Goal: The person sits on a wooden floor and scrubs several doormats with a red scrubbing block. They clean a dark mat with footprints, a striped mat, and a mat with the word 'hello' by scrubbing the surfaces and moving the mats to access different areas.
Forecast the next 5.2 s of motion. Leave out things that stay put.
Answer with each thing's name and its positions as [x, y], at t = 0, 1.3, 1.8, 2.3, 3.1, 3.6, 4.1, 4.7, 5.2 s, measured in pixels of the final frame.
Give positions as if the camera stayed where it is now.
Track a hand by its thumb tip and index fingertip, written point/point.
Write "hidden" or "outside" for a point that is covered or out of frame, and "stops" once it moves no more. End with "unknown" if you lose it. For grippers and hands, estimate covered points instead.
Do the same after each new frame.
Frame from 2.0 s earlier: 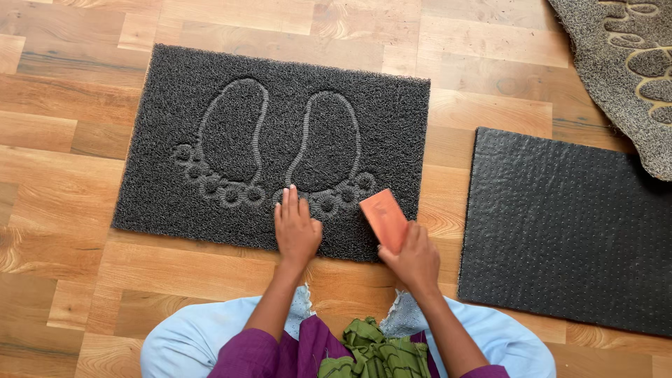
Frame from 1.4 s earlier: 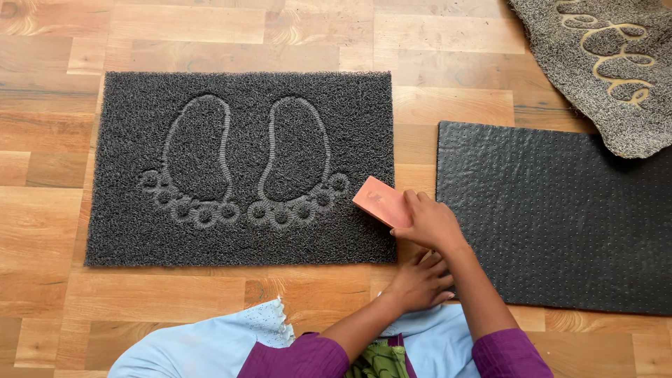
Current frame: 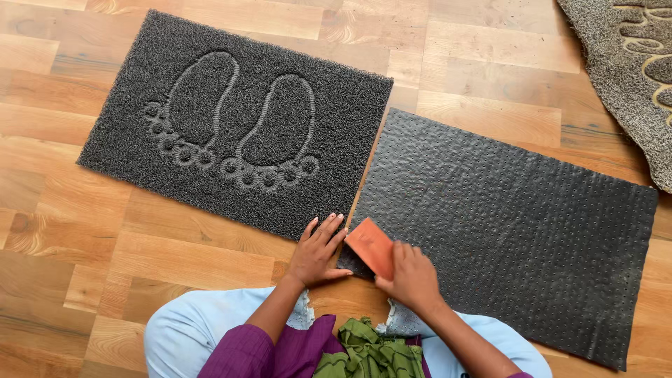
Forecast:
red scrubbing brush: [373, 248] [366, 236] [396, 212] [429, 184] [394, 188] [462, 143] [469, 122] [544, 173] [389, 195]
dark footprint doormat: [239, 124] [234, 124] [232, 125] [236, 125] [243, 136] [230, 140] stops
striped doormat with black backing: [501, 234] [501, 228] [501, 227] [497, 213] [506, 224] [498, 218] [499, 219] [497, 221] [501, 226]
left hand: [352, 269]/[344, 227] [348, 255]/[344, 239] [348, 255]/[342, 244] [346, 246]/[343, 240] [372, 236]/[369, 219] [375, 231]/[371, 214] [375, 232]/[371, 216] stops
right hand: [378, 277]/[399, 241] [374, 265]/[394, 226] [396, 245]/[424, 206] [421, 213]/[451, 180] [396, 219]/[419, 180] [439, 162]/[482, 146] [442, 142]/[486, 128] [516, 188]/[562, 189] [389, 228]/[418, 193]

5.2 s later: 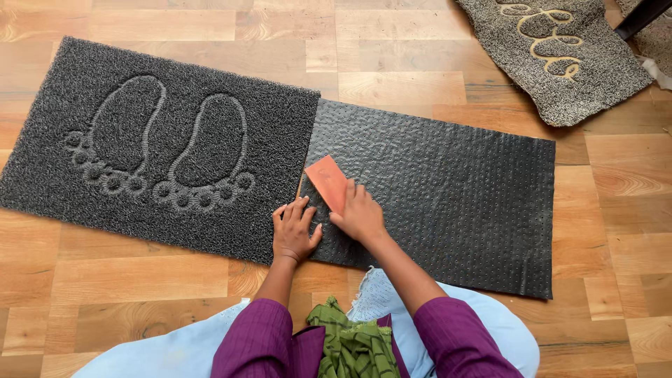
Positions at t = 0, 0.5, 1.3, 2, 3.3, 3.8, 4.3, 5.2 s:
red scrubbing brush: [330, 184] [395, 193] [351, 213] [350, 196] [406, 221] [365, 215] [344, 205] [395, 197]
striped doormat with black backing: [429, 195] [424, 203] [425, 208] [427, 213] [425, 202] stops
left hand: [320, 225]/[313, 208] [311, 226]/[310, 212] [311, 231]/[308, 215] [315, 234]/[313, 212] [315, 228]/[313, 210] [315, 228]/[309, 211] [317, 229]/[317, 201] [323, 229]/[325, 200]
right hand: [334, 215]/[357, 178] [378, 219]/[414, 203] [343, 247]/[375, 215] [359, 225]/[377, 192] [397, 248]/[433, 222] [361, 245]/[392, 215] [345, 234]/[373, 201] [387, 223]/[419, 198]

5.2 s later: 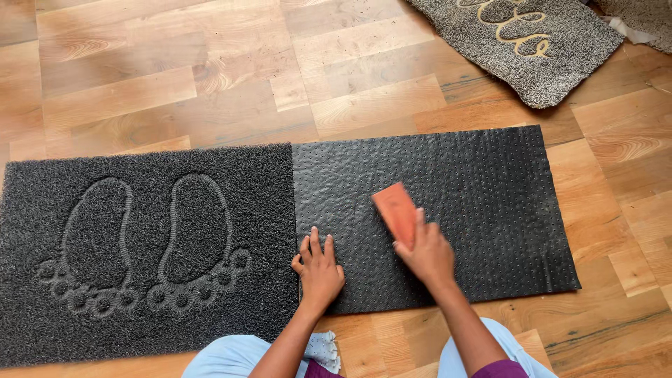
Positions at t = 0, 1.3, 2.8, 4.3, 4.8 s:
red scrubbing brush: [398, 214] [381, 190] [425, 168] [371, 254] [424, 219]
left hand: [334, 265]/[327, 235] [348, 257]/[327, 231] [353, 267]/[329, 232] [352, 277]/[326, 231] [357, 274]/[324, 230]
right hand: [396, 244]/[423, 210] [387, 221]/[400, 183] [406, 192]/[441, 170] [382, 291]/[396, 247] [406, 248]/[441, 220]

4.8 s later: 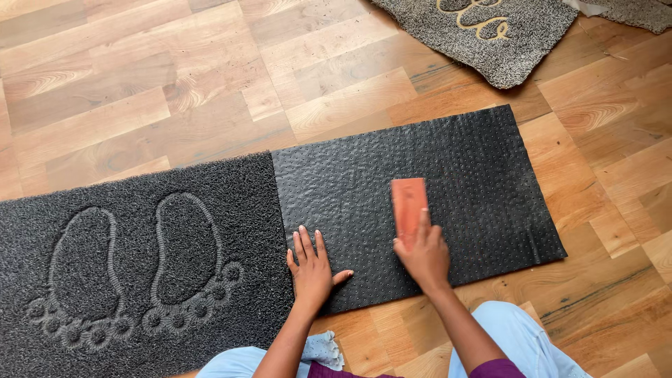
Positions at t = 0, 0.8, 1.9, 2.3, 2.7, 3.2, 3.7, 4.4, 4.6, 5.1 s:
red scrubbing brush: [411, 210] [357, 225] [428, 200] [382, 203] [344, 218] [403, 189] [464, 192] [438, 206] [355, 241] [414, 215]
right hand: [396, 241]/[427, 209] [366, 260]/[378, 217] [408, 228]/[442, 206] [383, 235]/[402, 200] [352, 251]/[367, 211] [383, 215]/[417, 194] [433, 211]/[472, 199] [414, 232]/[452, 216] [367, 274]/[374, 231] [399, 245]/[431, 220]

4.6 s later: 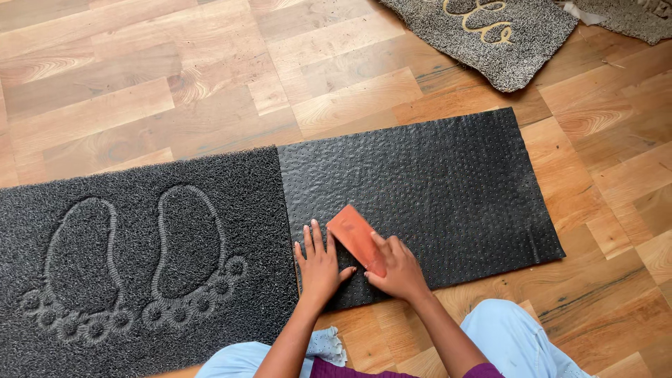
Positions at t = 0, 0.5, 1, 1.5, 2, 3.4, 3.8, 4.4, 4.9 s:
red scrubbing brush: [358, 238] [417, 214] [452, 202] [416, 201] [367, 234] [447, 219] [641, 262] [440, 223] [423, 227]
striped doormat with black backing: [417, 206] [417, 206] [417, 206] [417, 206] [417, 206] [417, 210] [425, 248] [435, 227] [416, 223]
left hand: [353, 271]/[326, 229] [355, 270]/[325, 228] [355, 270]/[327, 228] [354, 272]/[327, 230] [353, 272]/[326, 230] [364, 290]/[364, 273] [397, 283]/[378, 285] [337, 210]/[311, 180] [329, 273]/[303, 244]
right hand: [370, 272]/[378, 229] [402, 244]/[434, 220] [430, 224]/[469, 210] [411, 231]/[437, 203] [382, 264]/[388, 226] [442, 252]/[472, 232] [593, 298]/[632, 275] [432, 250]/[463, 227] [413, 257]/[448, 231]

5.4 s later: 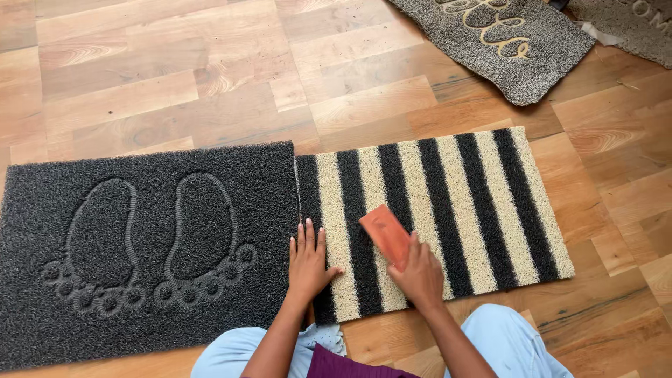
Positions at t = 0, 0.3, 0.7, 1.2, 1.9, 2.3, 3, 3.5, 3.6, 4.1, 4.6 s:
red scrubbing brush: [387, 235] [429, 226] [442, 219] [364, 246] [388, 222] [379, 209] [391, 200] [477, 181] [432, 180] [438, 164] [375, 164]
left hand: [341, 270]/[318, 228] [336, 270]/[318, 228] [330, 268]/[314, 227] stops
right hand: [389, 267]/[417, 235] [416, 257]/[454, 240] [432, 248]/[463, 232] [367, 277]/[390, 246] [392, 254]/[411, 228] [380, 238]/[405, 219] [379, 229]/[408, 214] [450, 202]/[483, 203] [411, 204]/[442, 199] [414, 185]/[450, 180] [370, 192]/[394, 175]

